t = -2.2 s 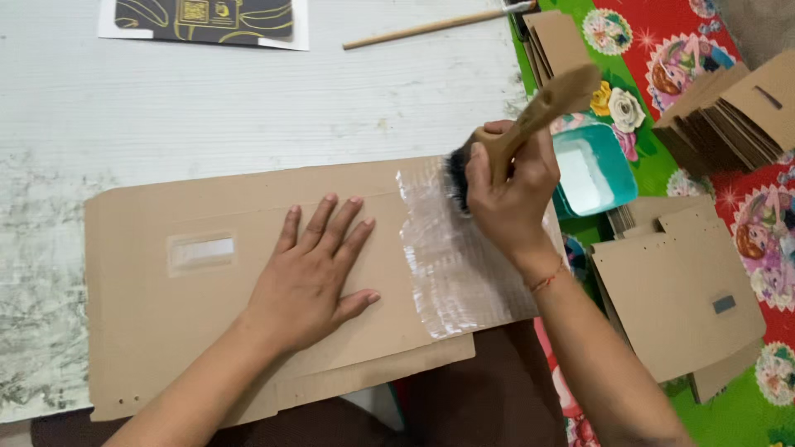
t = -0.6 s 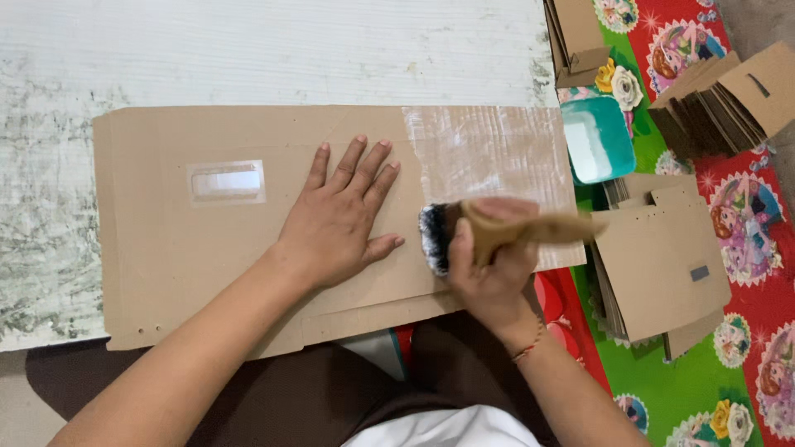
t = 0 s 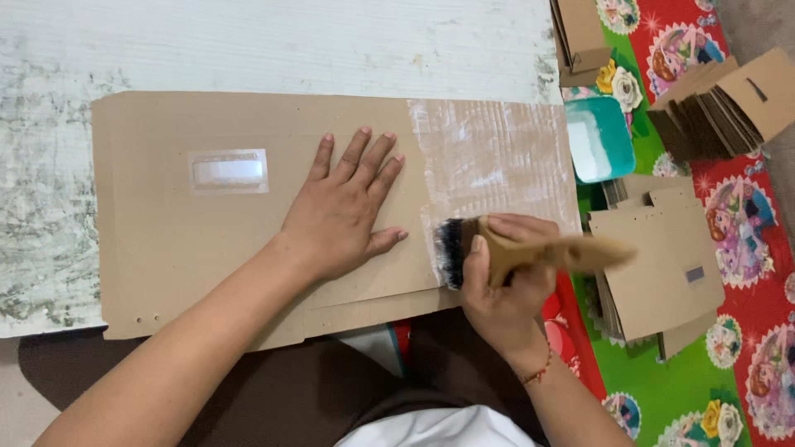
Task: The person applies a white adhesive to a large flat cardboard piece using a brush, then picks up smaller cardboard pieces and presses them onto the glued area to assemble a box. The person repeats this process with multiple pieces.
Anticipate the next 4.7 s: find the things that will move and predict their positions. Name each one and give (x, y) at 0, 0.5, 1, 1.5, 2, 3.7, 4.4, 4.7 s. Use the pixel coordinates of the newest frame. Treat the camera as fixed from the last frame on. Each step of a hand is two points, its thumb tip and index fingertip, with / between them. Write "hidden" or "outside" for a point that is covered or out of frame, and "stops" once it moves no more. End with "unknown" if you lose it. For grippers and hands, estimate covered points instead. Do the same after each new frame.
wide wooden-handled glue brush: (524, 252) (522, 255) (531, 261) (602, 241) (617, 247) (548, 261) (519, 97) (501, 59)
right hand: (481, 235)/(496, 222) (479, 238)/(493, 226) (482, 240)/(497, 225) (557, 221)/(580, 210) (565, 224)/(590, 214) (506, 239)/(522, 224) (480, 95)/(488, 78) (465, 66)/(473, 49)

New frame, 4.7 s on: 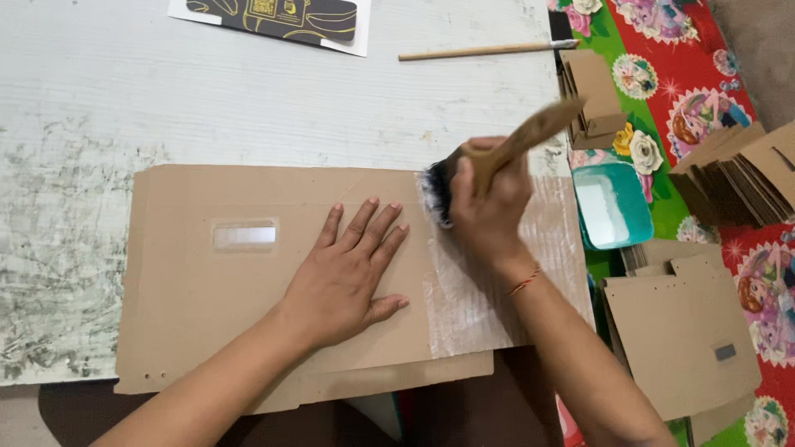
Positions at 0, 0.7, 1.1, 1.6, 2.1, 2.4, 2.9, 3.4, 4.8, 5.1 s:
wide wooden-handled glue brush: (497, 158) (516, 233) (503, 267) (518, 326) (520, 344) (518, 257) (499, 168) (501, 165) (550, 153) (596, 221)
right hand: (464, 161)/(470, 148) (464, 223)/(474, 211) (458, 260)/(472, 255) (464, 306)/(484, 300) (476, 320)/(491, 314) (479, 252)/(489, 238) (465, 165)/(474, 151) (478, 165)/(485, 151) (518, 159)/(526, 148) (554, 219)/(561, 208)

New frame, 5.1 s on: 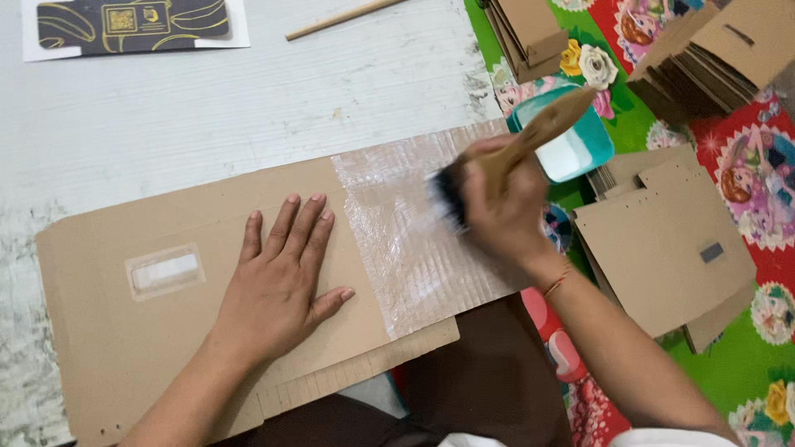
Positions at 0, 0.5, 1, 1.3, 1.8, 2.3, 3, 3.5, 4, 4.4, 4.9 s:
wide wooden-handled glue brush: (509, 156) (407, 170) (573, 78) (549, 77) (538, 89) (581, 199) (591, 85) (593, 87) (649, 168) (648, 237) (638, 182)
right hand: (468, 167)/(470, 153) (389, 167)/(389, 153) (537, 88)/(546, 74) (513, 89)/(523, 76) (510, 102)/(513, 90) (538, 195)/(548, 180) (556, 89)/(565, 77) (560, 97)/(565, 86) (604, 171)/(615, 161) (608, 224)/(615, 213) (601, 177)/(611, 165)

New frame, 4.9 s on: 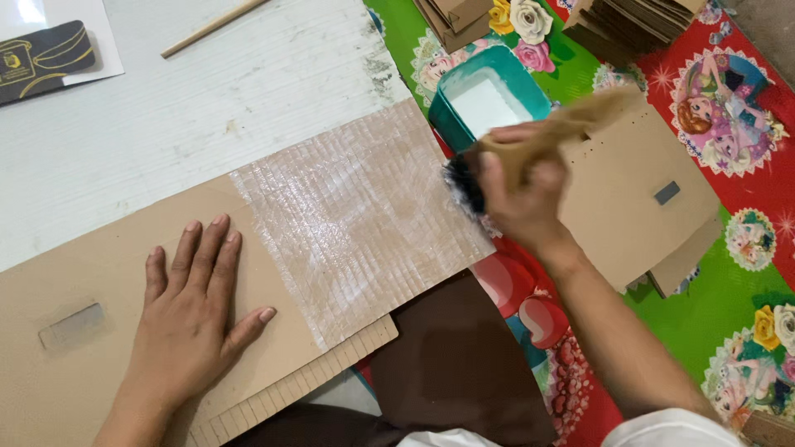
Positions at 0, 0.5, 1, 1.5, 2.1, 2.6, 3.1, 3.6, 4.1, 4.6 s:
wide wooden-handled glue brush: (534, 147) (497, 63) (439, 92) (348, 283) (481, 242) (449, 239) (366, 133) (438, 77) (550, 130) (532, 211)
right hand: (498, 147)/(505, 133) (457, 74)/(462, 61) (398, 118)/(396, 100) (319, 276)/(317, 253) (435, 242)/(444, 225) (403, 246)/(406, 235) (325, 148)/(322, 131) (400, 88)/(404, 73) (505, 141)/(513, 133) (503, 203)/(505, 187)

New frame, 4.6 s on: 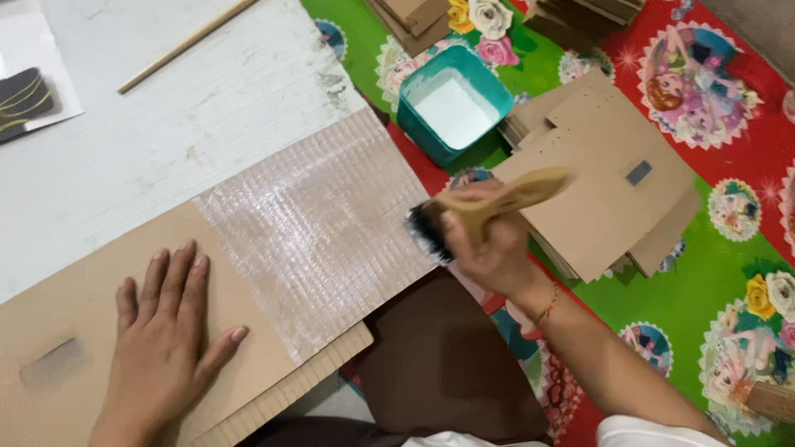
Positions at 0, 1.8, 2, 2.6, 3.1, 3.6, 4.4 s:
wide wooden-handled glue brush: (484, 209) (501, 204) (396, 242) (344, 192) (274, 168) (380, 126) (217, 154)
left hand: (240, 332)/(200, 262) (238, 331)/(199, 258) (237, 329)/(198, 256) (237, 334)/(187, 266) stops
right hand: (456, 204)/(457, 188) (457, 201)/(469, 190) (399, 237)/(404, 216) (328, 200)/(326, 176) (249, 179)/(254, 159) (354, 122)/(364, 110) (188, 162)/(192, 151)

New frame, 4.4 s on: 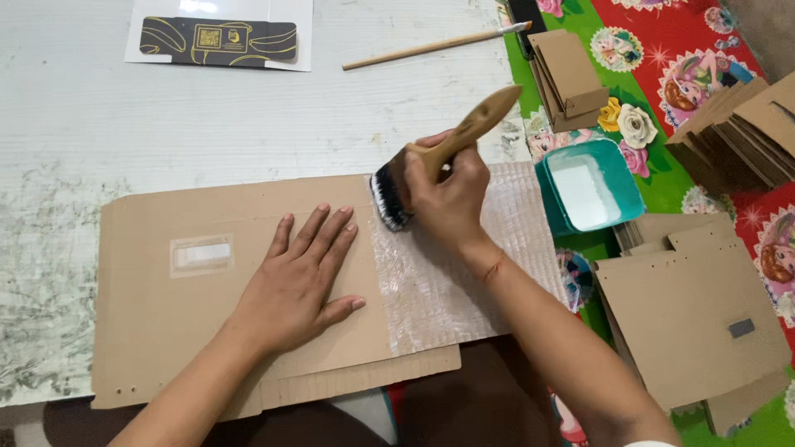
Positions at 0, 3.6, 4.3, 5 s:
wide wooden-handled glue brush: (441, 153) (623, 210) stops
left hand: (363, 301)/(354, 228) (129, 373)/(158, 321) (207, 378)/(256, 348) (221, 365)/(262, 338)
right hand: (418, 149)/(427, 142) (559, 273)/(562, 256) (535, 384)/(528, 372) (513, 403)/(515, 377)

